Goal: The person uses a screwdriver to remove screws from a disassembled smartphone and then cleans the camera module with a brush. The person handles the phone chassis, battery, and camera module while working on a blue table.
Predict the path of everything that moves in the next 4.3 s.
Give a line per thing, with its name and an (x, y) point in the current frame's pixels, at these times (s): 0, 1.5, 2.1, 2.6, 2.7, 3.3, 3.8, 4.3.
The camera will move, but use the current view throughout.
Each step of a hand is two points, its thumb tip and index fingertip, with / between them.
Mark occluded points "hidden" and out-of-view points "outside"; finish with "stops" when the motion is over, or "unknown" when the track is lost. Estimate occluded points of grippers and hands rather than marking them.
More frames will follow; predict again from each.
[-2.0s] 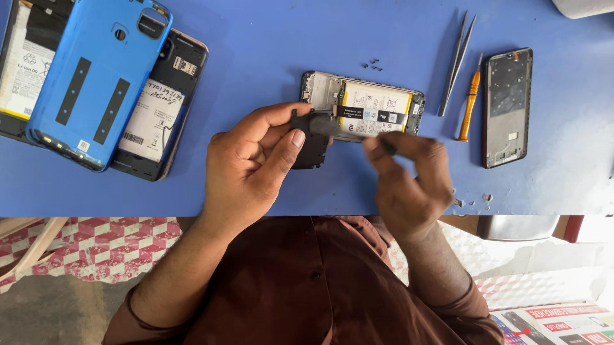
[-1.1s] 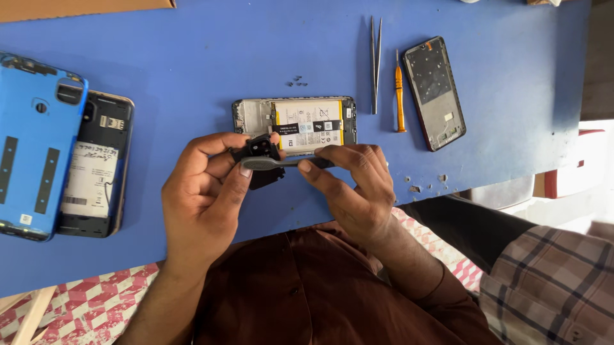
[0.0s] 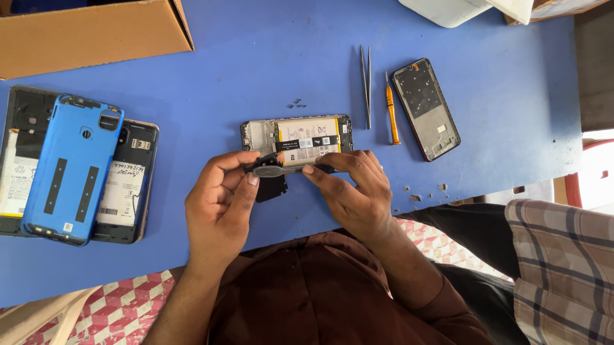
black plastic phone camera cover plate: (268, 179) (269, 178) (271, 175) (272, 177) (273, 177) (278, 175) stops
grey and black cleaning brush: (303, 169) (323, 160) (323, 153) (324, 157) (322, 158) (325, 156) stops
left hand: (253, 176)/(253, 157) (255, 170)/(255, 153) (258, 172)/(256, 148) (259, 171)/(259, 151) (261, 172)/(261, 153) (266, 175)/(262, 149) (269, 177)/(257, 142) (265, 175)/(252, 141)
right hand: (317, 175)/(305, 166) (326, 165)/(323, 160) (327, 160)/(323, 152) (327, 160)/(324, 158) (325, 163)/(322, 157) (327, 160)/(324, 154) (329, 162)/(325, 156) (332, 160)/(329, 155)

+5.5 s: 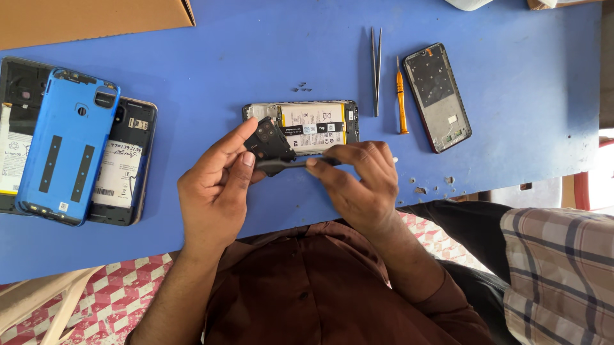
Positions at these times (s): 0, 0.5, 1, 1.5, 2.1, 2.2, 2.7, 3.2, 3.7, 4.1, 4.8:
black plastic phone camera cover plate: (270, 145) (295, 147) (286, 144) (283, 141) (263, 127) (263, 128) (273, 141) (290, 169) (285, 162) stops
grey and black cleaning brush: (310, 163) (327, 152) (332, 148) (320, 155) (316, 159) (318, 158) (343, 142) (331, 158) (337, 151) (339, 148) (330, 159)
left hand: (252, 154)/(249, 120) (268, 163)/(275, 118) (259, 154)/(268, 113) (256, 154)/(267, 112) (255, 145)/(240, 106) (255, 147)/(241, 108) (261, 153)/(247, 109) (290, 195)/(299, 125) (281, 175)/(294, 128) (280, 172)/(293, 130) (283, 177)/(292, 128)
right hand: (312, 164)/(312, 162) (325, 157)/(326, 151) (331, 151)/(333, 145) (321, 160)/(320, 154) (319, 162)/(315, 158) (322, 159)/(318, 155) (343, 142)/(345, 142) (338, 162)/(332, 156) (339, 151)/(341, 150) (336, 153)/(336, 150) (331, 161)/(330, 157)

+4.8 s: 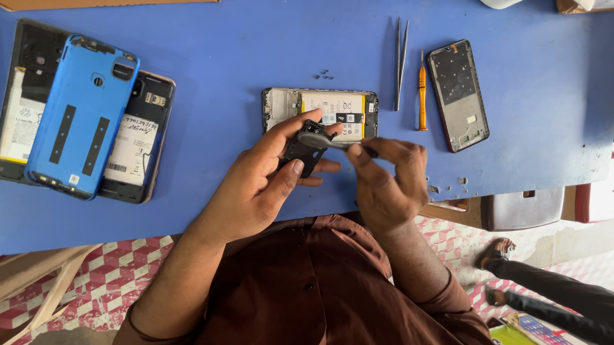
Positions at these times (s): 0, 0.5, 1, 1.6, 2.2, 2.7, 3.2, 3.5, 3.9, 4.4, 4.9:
black plastic phone camera cover plate: (305, 149) (297, 137) (281, 136) (292, 125) (287, 123) (281, 126) (281, 125) (273, 121) (271, 119) (282, 126) (282, 132)
grey and black cleaning brush: (351, 149) (332, 168) (343, 161) (340, 152) (348, 152) (329, 161) (337, 151) (334, 148) (323, 152) (321, 137) (351, 136)
left hand: (304, 163)/(317, 113) (244, 163)/(298, 95) (248, 139)/(282, 105) (232, 133)/(292, 95) (284, 126)/(293, 112) (273, 124)/(283, 117) (265, 136)/(254, 133) (260, 133)/(261, 114) (257, 131)/(275, 116) (273, 140)/(275, 99) (274, 141)/(280, 109)
right hand: (351, 151)/(353, 146) (336, 171)/(334, 167) (341, 163)/(341, 159) (340, 155)/(339, 153) (349, 155)/(348, 152) (334, 163)/(330, 162) (336, 150)/(337, 153) (333, 149)/(336, 149) (328, 157)/(325, 156) (322, 140)/(317, 137) (350, 131)/(352, 142)

